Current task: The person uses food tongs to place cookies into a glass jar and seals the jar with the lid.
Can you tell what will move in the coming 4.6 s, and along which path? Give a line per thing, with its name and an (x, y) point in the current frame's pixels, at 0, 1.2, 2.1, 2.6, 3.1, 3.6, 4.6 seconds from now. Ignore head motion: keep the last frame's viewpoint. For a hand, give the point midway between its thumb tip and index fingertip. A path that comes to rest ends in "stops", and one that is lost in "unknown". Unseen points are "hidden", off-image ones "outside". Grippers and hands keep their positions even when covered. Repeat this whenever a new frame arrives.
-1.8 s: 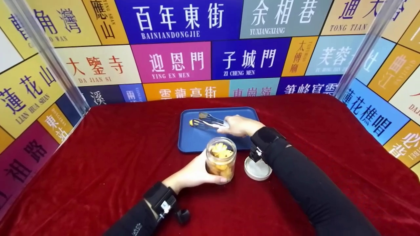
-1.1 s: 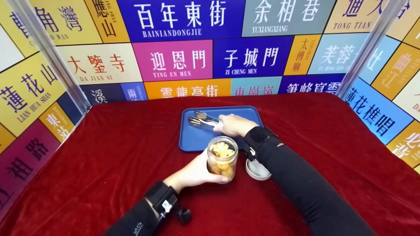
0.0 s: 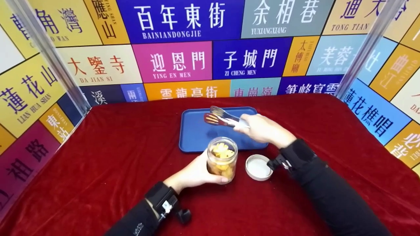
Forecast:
metal food tongs with white handles: (240, 124) (269, 126) (265, 141) (266, 140) (264, 138) (271, 123) (299, 126)
small yellow cookie: (215, 115) (229, 116) (225, 139) hidden hidden hidden hidden
right hand: (242, 126) (270, 129) (270, 147) (271, 146) (270, 144) (273, 128) (300, 128)

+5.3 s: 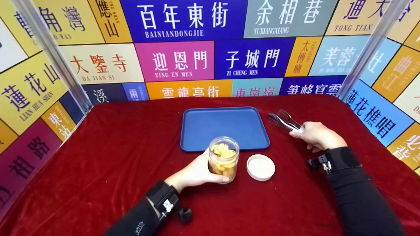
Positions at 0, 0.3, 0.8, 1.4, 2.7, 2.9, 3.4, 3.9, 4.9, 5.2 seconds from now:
round white jar lid: (261, 168) (261, 168) (261, 168) (261, 168) (260, 168) (259, 167) (259, 155) (257, 144) (254, 143) (254, 143)
right hand: (299, 132) (300, 136) (299, 135) (298, 136) (260, 170) (260, 169) (259, 155) (256, 143) (253, 142) (252, 141)

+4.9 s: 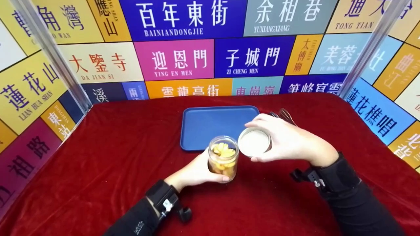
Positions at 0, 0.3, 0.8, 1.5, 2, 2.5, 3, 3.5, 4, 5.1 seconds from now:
round white jar lid: (255, 142) (254, 142) (247, 136) (226, 141) (224, 146) stops
right hand: (253, 141) (252, 140) (244, 135) (227, 138) (223, 143) (228, 141) (230, 145) stops

